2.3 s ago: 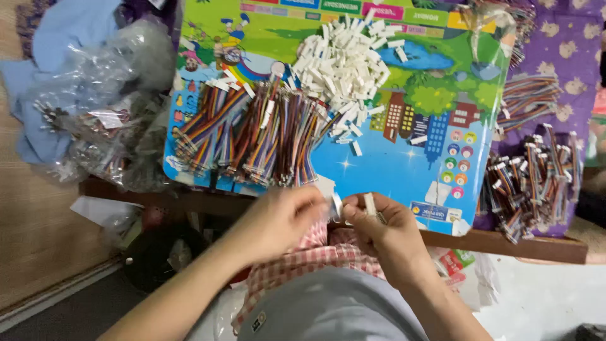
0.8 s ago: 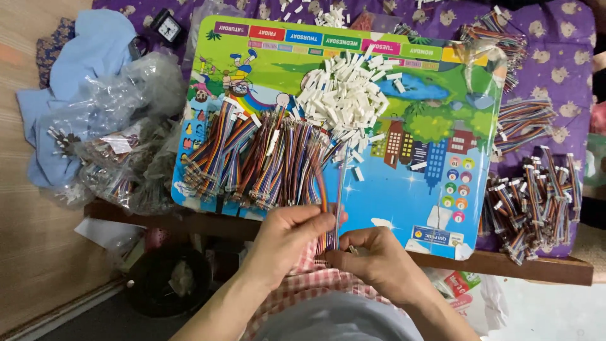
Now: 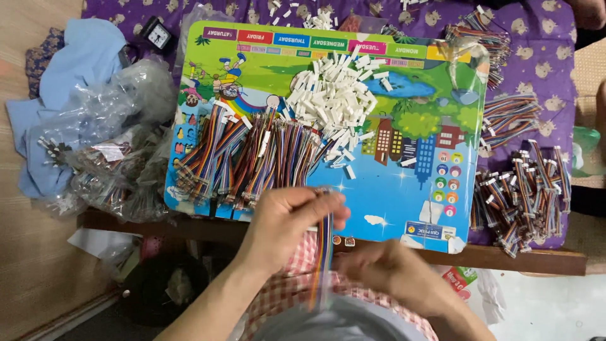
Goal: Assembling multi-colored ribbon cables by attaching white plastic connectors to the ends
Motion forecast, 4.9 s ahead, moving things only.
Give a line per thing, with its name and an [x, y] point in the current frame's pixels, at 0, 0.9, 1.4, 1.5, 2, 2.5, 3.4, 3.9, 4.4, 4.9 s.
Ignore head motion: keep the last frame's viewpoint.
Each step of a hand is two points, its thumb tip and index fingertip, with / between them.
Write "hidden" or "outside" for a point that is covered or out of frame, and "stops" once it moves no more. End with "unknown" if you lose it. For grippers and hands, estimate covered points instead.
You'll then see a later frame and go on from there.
rainbow ribbon cable: [323, 248] [329, 272] [319, 282] [317, 282] [309, 249] [310, 255] [290, 261] [287, 261] [291, 256] [293, 258]
handful of white plastic connectors: hidden [400, 226] [388, 232] [386, 233] [375, 238] [377, 242] [387, 241] [386, 244] [389, 243] [384, 249]
white plastic connector: hidden hidden hidden hidden hidden [357, 228] [355, 247] [352, 251] stops
left hand: [337, 201]/[343, 214] [358, 234]/[354, 256] [352, 238]/[356, 254] [350, 241]/[355, 247] [333, 222]/[343, 227] [348, 245]/[345, 263] [342, 255]/[340, 267] [340, 256]/[331, 266] [340, 255]/[323, 262] [336, 250]/[326, 270]
right hand: [347, 273]/[339, 286] [369, 217]/[367, 227] [351, 219]/[333, 221] [347, 219]/[336, 234] [377, 211]/[344, 200] [355, 229]/[344, 210] [363, 250]/[357, 242] [361, 248]/[353, 245] [357, 244]/[353, 243] [351, 248]/[352, 253]

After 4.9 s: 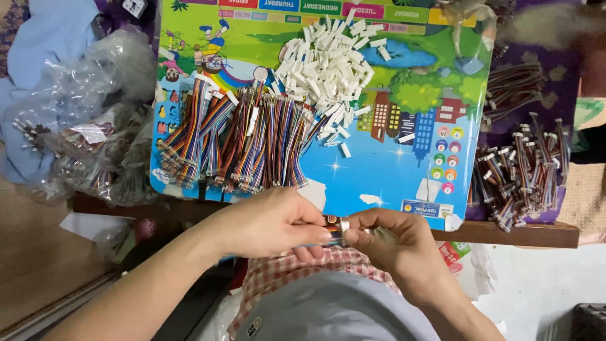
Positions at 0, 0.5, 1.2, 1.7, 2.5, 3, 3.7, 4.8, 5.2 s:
rainbow ribbon cable: [284, 244] [282, 252] [285, 250] [284, 241] [159, 110] stops
rainbow ribbon cable: hidden hidden hidden hidden hidden [288, 153] [286, 168] [304, 185] [311, 208]
handful of white plastic connectors: [381, 233] [382, 235] [375, 237] [368, 228] hidden hidden hidden hidden [354, 255]
white plastic connector: [345, 231] [345, 234] [340, 231] [334, 219] [143, 86] stops
left hand: [329, 235]/[320, 255] [331, 223]/[324, 247] [331, 233]/[319, 253] [320, 226]/[297, 236] [291, 190]/[270, 195] [293, 191]/[286, 194] [321, 237]/[322, 226] [327, 197]/[327, 200] [305, 163]/[319, 174]
right hand: [345, 232]/[347, 238] [347, 237]/[346, 237] [338, 235]/[341, 240] [336, 221]/[334, 223] [337, 194]/[328, 211] [311, 193]/[303, 210] [320, 204]/[319, 218] [320, 242]/[343, 257] [324, 268]/[334, 278]

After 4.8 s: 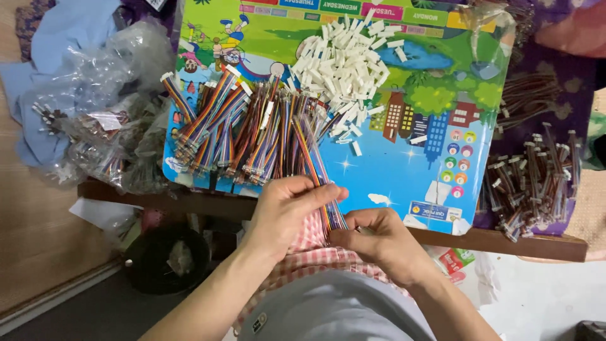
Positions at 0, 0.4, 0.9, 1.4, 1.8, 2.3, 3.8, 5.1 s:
rainbow ribbon cable: [317, 178] [323, 201] [324, 244] [322, 243] [322, 244] [323, 231] [300, 245] [300, 239]
handful of white plastic connectors: hidden [362, 250] hidden hidden hidden [390, 223] stops
left hand: [339, 191]/[339, 194] [320, 156]/[334, 167] [364, 215]/[322, 236] [361, 215]/[360, 228] [359, 213]/[354, 229] [351, 204]/[354, 219] [347, 241]/[341, 253] [341, 237]/[330, 248]
right hand: [329, 236]/[351, 251] [332, 261]/[341, 272] [361, 187]/[394, 225] [372, 184]/[396, 225] [366, 188]/[399, 224] [381, 183]/[345, 184] [367, 233]/[358, 223] [359, 231]/[357, 230]

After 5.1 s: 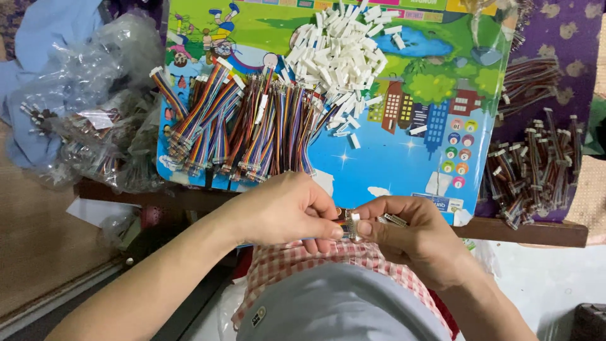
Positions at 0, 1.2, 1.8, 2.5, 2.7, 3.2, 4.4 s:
rainbow ribbon cable: [298, 237] [323, 200] [318, 196] [314, 200] [312, 205] [308, 214] [197, 98]
handful of white plastic connectors: [392, 221] hidden [396, 209] [393, 207] [393, 209] [393, 214] hidden
white plastic connector: [355, 225] [377, 195] [381, 197] [378, 200] [379, 203] [371, 208] [219, 60]
left hand: [340, 234]/[329, 245] [352, 212]/[341, 231] [349, 213]/[335, 231] [347, 188]/[350, 195] [341, 204]/[332, 210] [340, 206]/[325, 218] [209, 94]/[204, 82]
right hand: [359, 227]/[357, 225] [357, 204]/[355, 210] [364, 205]/[363, 208] [363, 205]/[364, 211] [366, 209]/[367, 211] [359, 212]/[355, 212] [357, 191]/[341, 207]

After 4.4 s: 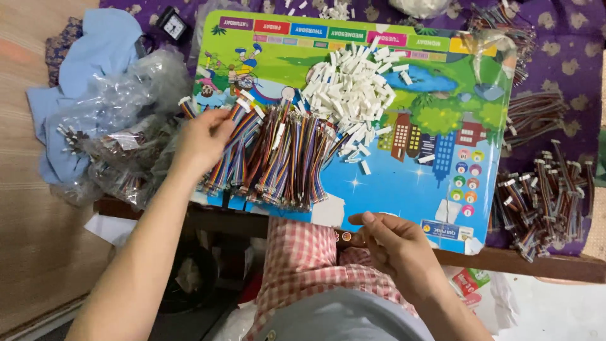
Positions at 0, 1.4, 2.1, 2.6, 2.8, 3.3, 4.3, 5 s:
rainbow ribbon cable: hidden [325, 169] [337, 197] [335, 201] [338, 204] [344, 209] [348, 207] [353, 210]
rainbow ribbon cable: hidden [332, 167] [344, 173] stops
left hand: [232, 123]/[228, 112] [313, 203]/[312, 220] [358, 243]/[368, 237] [357, 227]/[363, 235] [339, 193]/[351, 190] [340, 170]/[354, 165] [372, 215]/[379, 228] [377, 231]/[380, 231]
right hand: [367, 215]/[351, 230] [333, 206]/[325, 232] [348, 253]/[364, 279] [350, 261]/[378, 284] [351, 267]/[361, 287] [352, 275]/[358, 294] [361, 267]/[386, 291] [364, 270]/[398, 298]

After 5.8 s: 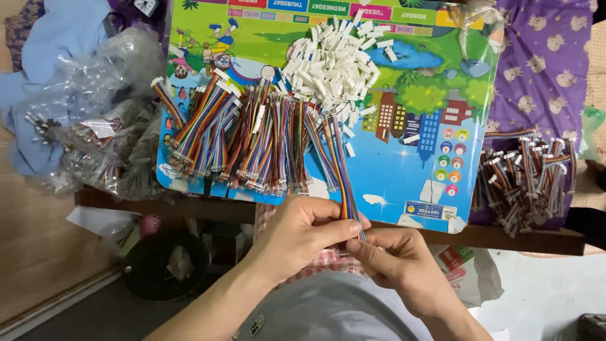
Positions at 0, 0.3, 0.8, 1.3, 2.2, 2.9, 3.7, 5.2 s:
rainbow ribbon cable: [345, 184] [344, 187] [337, 206] [339, 254] [327, 251] [323, 250] [309, 229] [294, 244]
handful of white plastic connectors: hidden hidden hidden hidden hidden [371, 242] [374, 229] [396, 240]
white plastic connector: hidden hidden hidden hidden hidden hidden [351, 201] [357, 232]
left hand: [359, 225]/[357, 242] [365, 219]/[370, 225] [338, 151]/[350, 149] [381, 226]/[335, 242] [379, 217]/[375, 234] [356, 236]/[354, 251] [344, 211]/[345, 227] [348, 241]/[340, 254]
right hand: [351, 243]/[384, 272] [351, 246]/[382, 274] [344, 265]/[339, 286] [396, 200]/[424, 246] [384, 197]/[372, 201] [360, 205]/[351, 186] [352, 200]/[343, 207] [366, 233]/[354, 222]

